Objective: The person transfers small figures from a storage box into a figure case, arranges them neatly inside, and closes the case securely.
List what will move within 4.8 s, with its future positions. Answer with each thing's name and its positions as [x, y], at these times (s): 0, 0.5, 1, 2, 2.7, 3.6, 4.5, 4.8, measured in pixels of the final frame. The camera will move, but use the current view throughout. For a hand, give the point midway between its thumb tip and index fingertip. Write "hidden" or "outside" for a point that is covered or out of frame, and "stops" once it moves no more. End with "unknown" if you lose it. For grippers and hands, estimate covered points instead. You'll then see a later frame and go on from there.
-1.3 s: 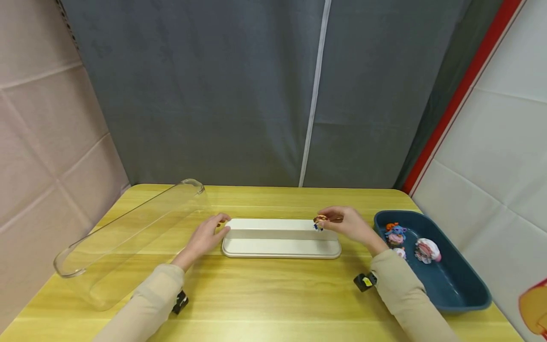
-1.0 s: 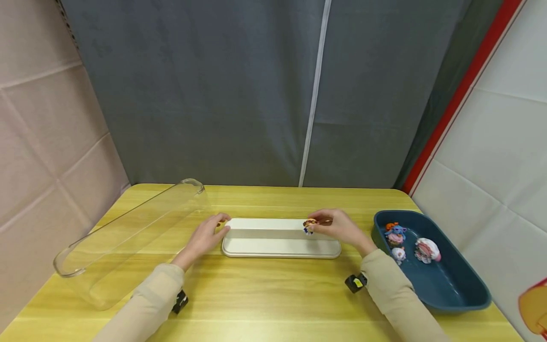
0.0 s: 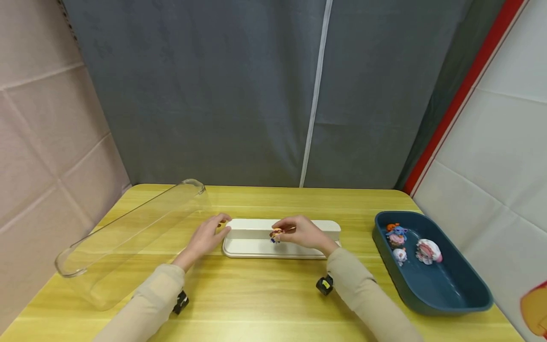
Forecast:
small figure with brown and yellow hat: [276, 235] [267, 239] [255, 239] [243, 241] stops
right hand: [274, 235] [264, 239] [252, 240] [239, 241] [239, 240] [255, 230] [299, 215] unknown

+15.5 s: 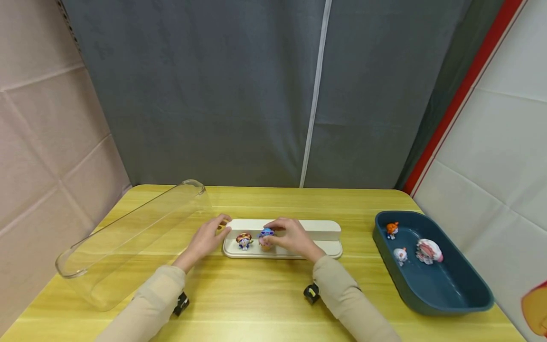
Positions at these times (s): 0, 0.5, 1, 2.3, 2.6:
right hand: [263, 235] [261, 234] [261, 234] [318, 213] [334, 210]

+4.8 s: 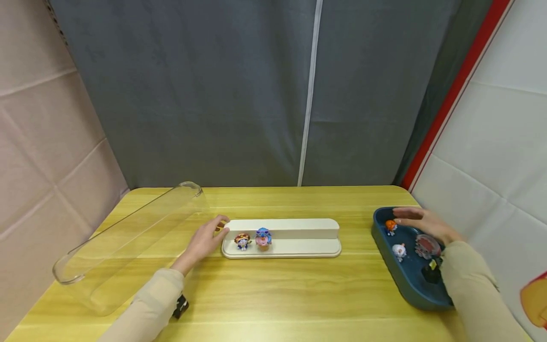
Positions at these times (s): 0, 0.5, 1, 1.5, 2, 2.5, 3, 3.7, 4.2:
small figure with orange hat: [391, 226] [391, 226] [391, 226] [390, 228] [390, 227] [389, 228] [390, 225] [393, 213] [392, 207]
right hand: [399, 216] [400, 221] [398, 222] [395, 227] [393, 227] [391, 229] [392, 226] [395, 212] [395, 206]

